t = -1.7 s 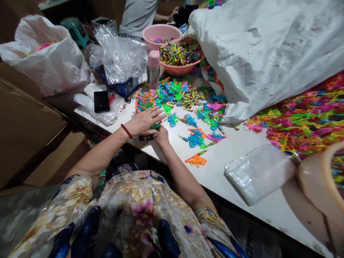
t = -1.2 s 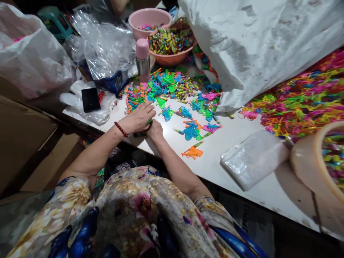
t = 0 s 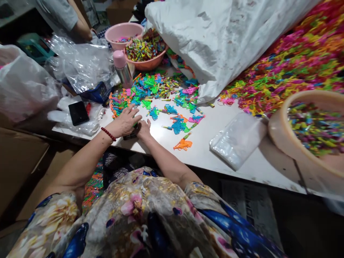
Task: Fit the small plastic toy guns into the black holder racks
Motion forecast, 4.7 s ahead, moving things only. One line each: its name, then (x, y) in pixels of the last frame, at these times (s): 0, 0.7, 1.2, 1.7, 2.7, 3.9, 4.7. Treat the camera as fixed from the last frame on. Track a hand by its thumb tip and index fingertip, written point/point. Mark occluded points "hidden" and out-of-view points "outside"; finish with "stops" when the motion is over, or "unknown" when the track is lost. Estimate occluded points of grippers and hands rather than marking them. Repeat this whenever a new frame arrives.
black holder rack with toy guns: (123, 115) (125, 115) (125, 115) (129, 116) (127, 116) (133, 115) (131, 114)
orange toy gun: (183, 145) (181, 146) (168, 138) (143, 134) (132, 132) (157, 126) (155, 123)
left hand: (133, 125)/(140, 119) (151, 145)/(156, 141) (128, 141)/(130, 136) (134, 140)/(137, 138) (133, 140)/(133, 136) (142, 128)/(143, 114) (139, 123)/(146, 114)
right hand: (134, 127)/(134, 125) (186, 139)/(181, 136) (176, 139)/(172, 137) (146, 141)/(148, 142) (133, 139)/(133, 138) (149, 128)/(149, 126) (145, 124)/(146, 122)

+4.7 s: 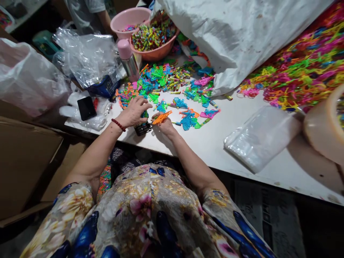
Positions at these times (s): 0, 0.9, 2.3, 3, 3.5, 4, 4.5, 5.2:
black holder rack with toy guns: (135, 109) (133, 111) (134, 112) (130, 109) (129, 109) (129, 106) (126, 107) (131, 110)
orange toy gun: (161, 118) (153, 119) (150, 119) (151, 119) (149, 118) (149, 119) (145, 122) (145, 119)
left hand: (145, 118)/(152, 108) (145, 118)/(152, 108) (146, 121)/(152, 108) (146, 122)/(149, 108) (142, 121)/(151, 105) (143, 122)/(151, 107) (136, 121)/(133, 101) (133, 130)/(130, 126)
right hand: (151, 120)/(152, 118) (149, 123)/(147, 123) (148, 127)/(151, 122) (148, 122)/(147, 123) (147, 123)/(146, 123) (146, 126)/(144, 123) (143, 125)/(144, 121) (161, 128)/(161, 127)

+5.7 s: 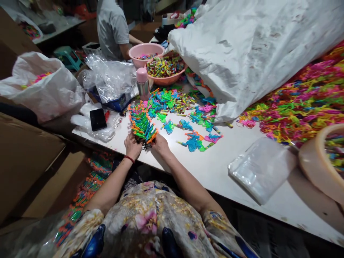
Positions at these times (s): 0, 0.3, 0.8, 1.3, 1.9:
orange toy gun: (152, 138) (153, 145) (174, 130) stops
blue toy gun: (169, 127) (169, 127) (169, 127) (167, 128) (152, 134)

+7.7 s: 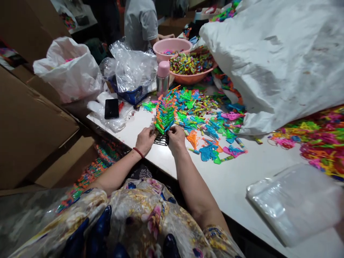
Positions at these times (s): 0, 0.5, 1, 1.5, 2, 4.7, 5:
black holder rack with toy guns: (164, 119) (164, 119) (164, 119) (164, 119) (164, 119) (162, 123) (168, 128)
left hand: (155, 133)/(154, 132) (155, 134)/(156, 133) (149, 129)/(148, 130) (156, 133)/(156, 133) (156, 132)/(158, 131) (168, 128)/(170, 117) (172, 139)/(177, 123)
right hand: (169, 132)/(168, 131) (169, 130)/(168, 130) (169, 130)/(168, 130) (169, 130)/(168, 130) (169, 130)/(168, 130) (165, 139)/(166, 138) unknown

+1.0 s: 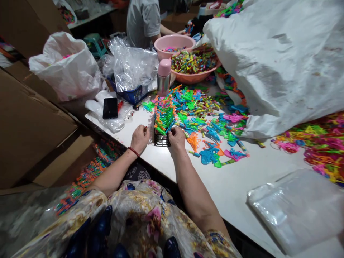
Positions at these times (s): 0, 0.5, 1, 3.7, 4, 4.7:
black holder rack with toy guns: (164, 120) (165, 120) (164, 119) (162, 124) (168, 130) (167, 130)
left hand: (148, 130)/(147, 131) (156, 134)/(156, 133) (156, 133)/(157, 132) (168, 129)/(170, 118) (172, 142)/(178, 125) (174, 139)/(183, 138)
right hand: (169, 131)/(169, 131) (169, 131)/(169, 131) (169, 131)/(168, 131) (165, 141)/(165, 139) unknown

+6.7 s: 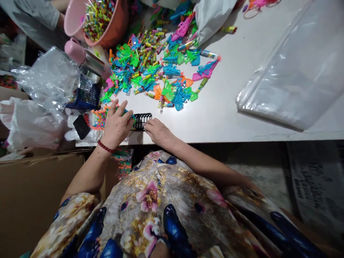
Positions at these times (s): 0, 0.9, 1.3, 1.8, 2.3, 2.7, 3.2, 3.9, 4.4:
blue toy gun: hidden hidden hidden hidden (132, 109) (132, 115) (134, 119) (135, 122) (135, 122)
left hand: (133, 119)/(134, 114) (123, 117)/(133, 110) (123, 116)/(132, 106) (131, 121)/(125, 100) (133, 116)/(124, 101) (129, 127)/(121, 104) (129, 127)/(118, 103) (121, 122)/(118, 107) (122, 123)/(123, 111)
right hand: (146, 130)/(144, 132) (136, 131)/(139, 132) (138, 127)/(141, 129) (158, 114)/(165, 123) (135, 117)/(133, 118) (134, 123)/(135, 123) (134, 122)/(133, 122) (134, 123)/(131, 122) (131, 124)/(132, 122)

